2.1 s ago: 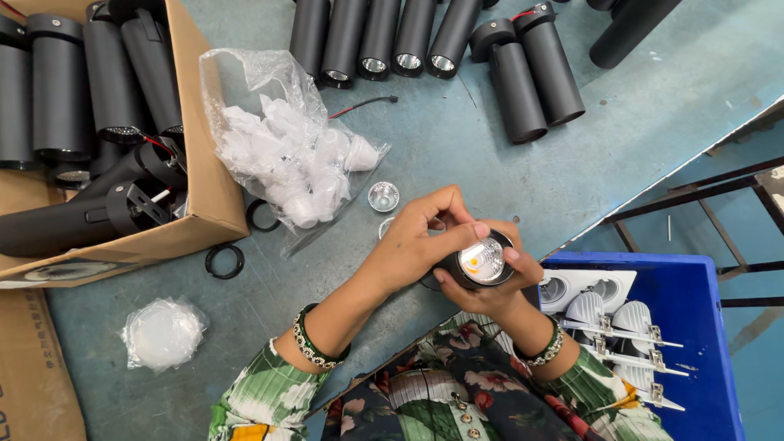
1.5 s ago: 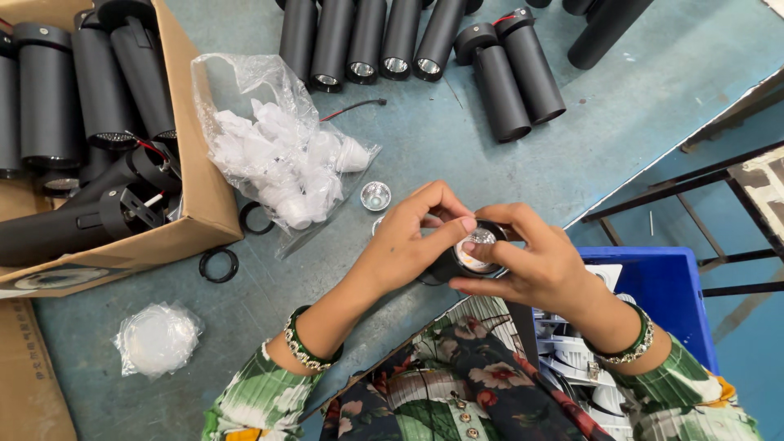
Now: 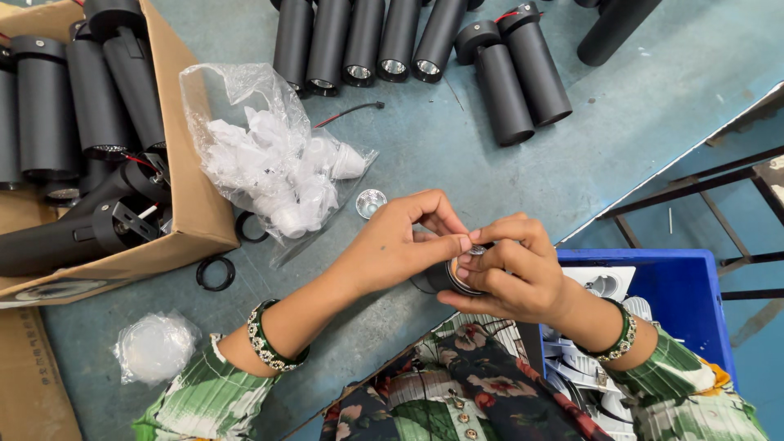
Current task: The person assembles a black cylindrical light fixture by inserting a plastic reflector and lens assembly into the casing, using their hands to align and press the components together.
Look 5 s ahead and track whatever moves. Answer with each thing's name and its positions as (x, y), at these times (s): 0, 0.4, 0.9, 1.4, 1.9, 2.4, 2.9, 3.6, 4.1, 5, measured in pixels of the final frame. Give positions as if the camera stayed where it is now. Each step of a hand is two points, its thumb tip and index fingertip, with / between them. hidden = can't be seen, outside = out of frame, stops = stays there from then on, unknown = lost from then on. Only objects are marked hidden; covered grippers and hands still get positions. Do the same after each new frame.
black retaining ring: (473, 268) (471, 267) (474, 271) (472, 264) (474, 270) (471, 262) (475, 267) (471, 247) (473, 249) (480, 265)
left hand: (461, 241)/(457, 236) (462, 241)/(465, 239) (466, 248)/(466, 242) (464, 241)/(469, 235) (465, 248)/(473, 242) (458, 237)/(470, 228) (461, 238)/(467, 236) (457, 220)/(448, 231) (457, 219)/(457, 223) (467, 237)/(471, 232)
right hand: (441, 290)/(468, 276) (438, 281)/(467, 272) (441, 283)/(471, 279) (441, 277)/(469, 272) (444, 284)/(468, 277) (437, 281)/(474, 261) (442, 294)/(485, 264) (448, 284)/(507, 224) (444, 278)/(475, 249) (469, 296)/(469, 268)

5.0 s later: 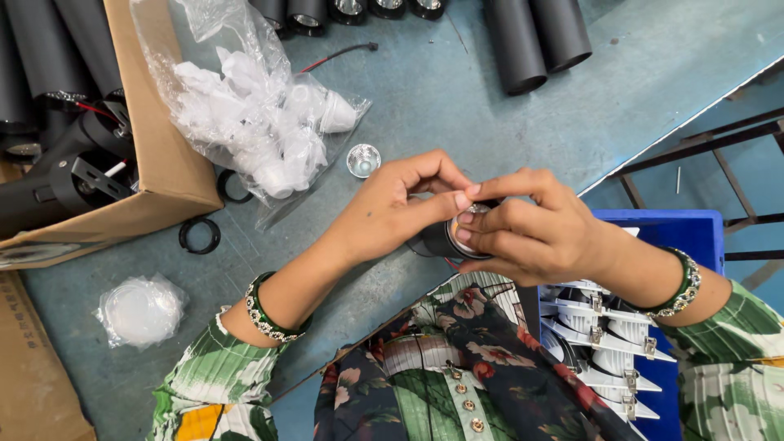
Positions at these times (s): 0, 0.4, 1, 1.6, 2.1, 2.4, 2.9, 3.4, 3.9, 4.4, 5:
black cylindrical light fixture: (456, 236) (452, 234) (457, 234) (460, 234) (462, 237) (463, 238) (454, 233) (471, 224) (459, 228) (461, 239) (461, 239)
left hand: (463, 199)/(468, 193) (459, 207)/(466, 196) (458, 210)/(466, 202) (464, 207)/(470, 197) (459, 209)/(468, 203) (461, 209)/(468, 205) (465, 275)/(480, 184) (509, 251)/(469, 182) (491, 266)/(462, 180) (436, 391)/(427, 301) (428, 412)/(434, 400)
right hand: (463, 261)/(464, 233) (459, 261)/(464, 234) (475, 251)/(463, 231) (458, 263)/(470, 234) (463, 263)/(464, 236) (466, 264)/(465, 239) (464, 269)/(473, 232) (459, 282)/(484, 232) outside outside outside

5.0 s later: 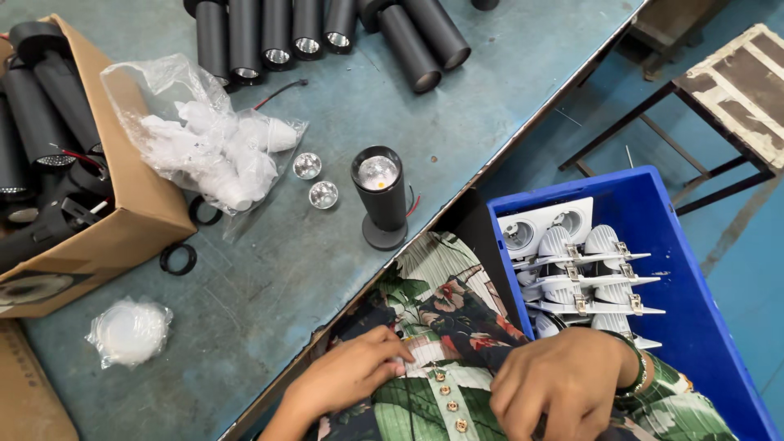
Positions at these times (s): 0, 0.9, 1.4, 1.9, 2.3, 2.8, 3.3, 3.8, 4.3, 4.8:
black retaining ring: (376, 170) (376, 170) (376, 170) (376, 170) (376, 170) (376, 170) (395, 182) (397, 186) (384, 178) (388, 184)
left hand: (399, 370)/(406, 362) (407, 329)/(400, 326) (416, 344)/(410, 330) (363, 338)/(363, 319) (356, 333)/(360, 317) (319, 293)/(334, 269) (388, 147)/(403, 163) (390, 158)/(404, 164) (415, 210)/(374, 141) (392, 180)/(390, 153)
right hand: outside/(567, 422) (554, 424)/(537, 383) (548, 410)/(531, 370) (510, 371)/(477, 376) (483, 353)/(454, 355) (463, 257)/(463, 234) (373, 221)/(406, 170) (375, 219)/(408, 179) (416, 213)/(417, 144) (415, 222)/(424, 163)

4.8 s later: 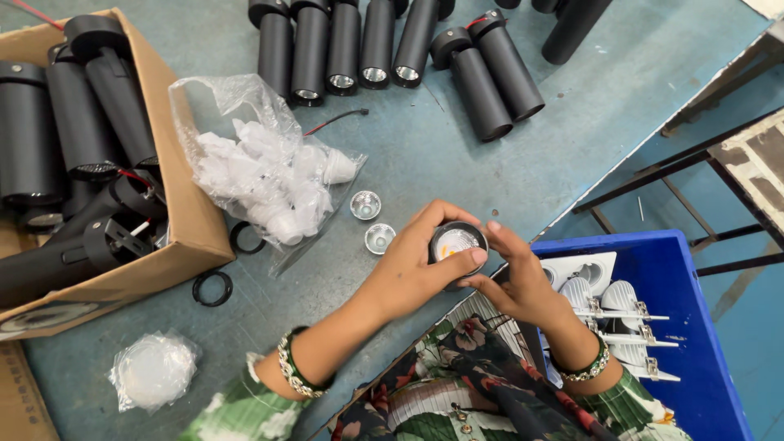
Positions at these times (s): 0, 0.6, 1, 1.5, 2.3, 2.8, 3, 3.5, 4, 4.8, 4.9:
black cylindrical light fixture: (458, 257) (445, 265) (439, 272) (464, 267) (480, 261) (482, 258) (481, 259) (476, 252) (467, 244) (475, 243) (475, 243)
black retaining ring: (458, 249) (446, 261) (440, 269) (475, 262) (487, 259) (487, 256) (486, 258) (485, 252) (482, 248) stops
left hand: (482, 258)/(474, 224) (465, 260)/(470, 243) (455, 258)/(467, 240) (477, 302)/(465, 224) (468, 272)/(487, 259) (472, 276)/(483, 257) (471, 277)/(480, 259) (479, 274)/(481, 251) (474, 263)/(479, 246) (481, 276)/(486, 245) (482, 273)/(486, 243)
right hand: (468, 280)/(494, 227) (439, 299)/(475, 259) (442, 300)/(468, 262) (492, 284)/(490, 225) (486, 298)/(488, 230) (474, 302)/(484, 226) (473, 296)/(484, 228) (519, 266)/(489, 227) (510, 253)/(478, 233) (503, 226)/(481, 222) (502, 227)/(483, 222)

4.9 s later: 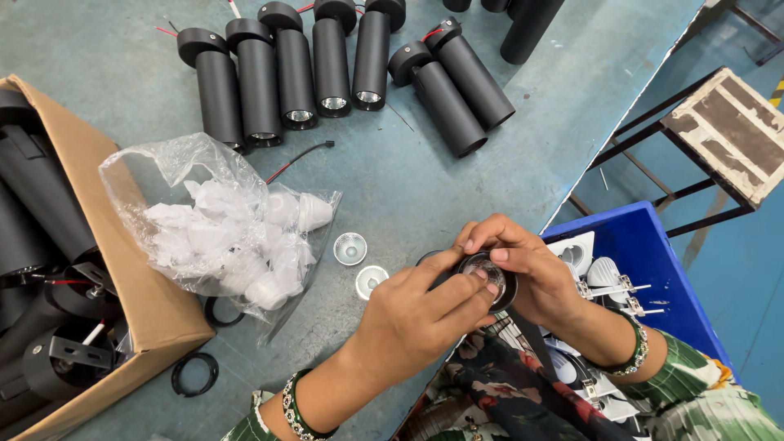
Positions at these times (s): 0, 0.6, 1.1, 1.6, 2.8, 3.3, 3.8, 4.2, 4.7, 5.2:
black cylindrical light fixture: (475, 278) (474, 275) (476, 281) (467, 279) (488, 286) (503, 298) (502, 291) (492, 299) (483, 296) (497, 294)
black retaining ring: (486, 281) (481, 274) (481, 277) (483, 269) (490, 280) (523, 302) (524, 298) (506, 291) stops
left hand: (493, 318)/(493, 287) (487, 321)/(485, 284) (485, 319)/(482, 285) (463, 252)/(466, 240) (550, 351)/(535, 267) (556, 313)/(544, 274) (560, 307)/(546, 268) (479, 286)/(485, 259) (480, 282)/(483, 268) (519, 351)/(505, 284)
right hand: (500, 255)/(479, 251) (518, 255)/(470, 230) (477, 318)/(471, 243) (470, 313)/(509, 276) (447, 308)/(459, 242) (456, 313)/(465, 256) (450, 301)/(451, 256) (465, 325)/(530, 283) (467, 327)/(523, 287) (471, 324)/(533, 267)

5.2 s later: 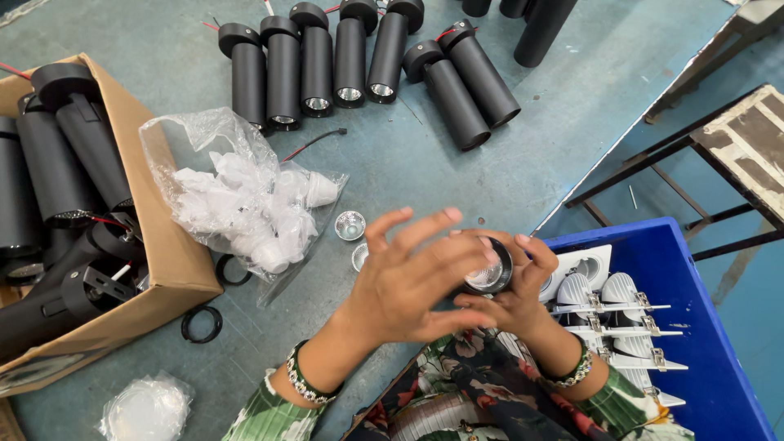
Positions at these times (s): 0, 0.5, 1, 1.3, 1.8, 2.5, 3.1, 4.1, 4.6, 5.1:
black cylindrical light fixture: (480, 268) (491, 272) (495, 275) (491, 271) (482, 269) (470, 272) (469, 263) (464, 271) stops
black retaining ring: (485, 266) (496, 271) (496, 274) (495, 269) (494, 265) (478, 268) (486, 256) (407, 293) stops
left hand: (491, 316)/(482, 253) (477, 292)/(486, 274) (475, 286)/(477, 282) (478, 282)/(481, 276) (474, 322)/(484, 267) (501, 297)/(483, 236) (489, 291)/(482, 220) (430, 295)/(423, 291) stops
right hand: (459, 300)/(518, 248) (480, 326)/(504, 245) (471, 312)/(512, 251) (479, 311)/(510, 259) (481, 308)/(516, 239) (446, 293)/(480, 240) (451, 293)/(483, 229) (447, 289)/(476, 276) (448, 288)/(477, 283) (450, 301)/(497, 273)

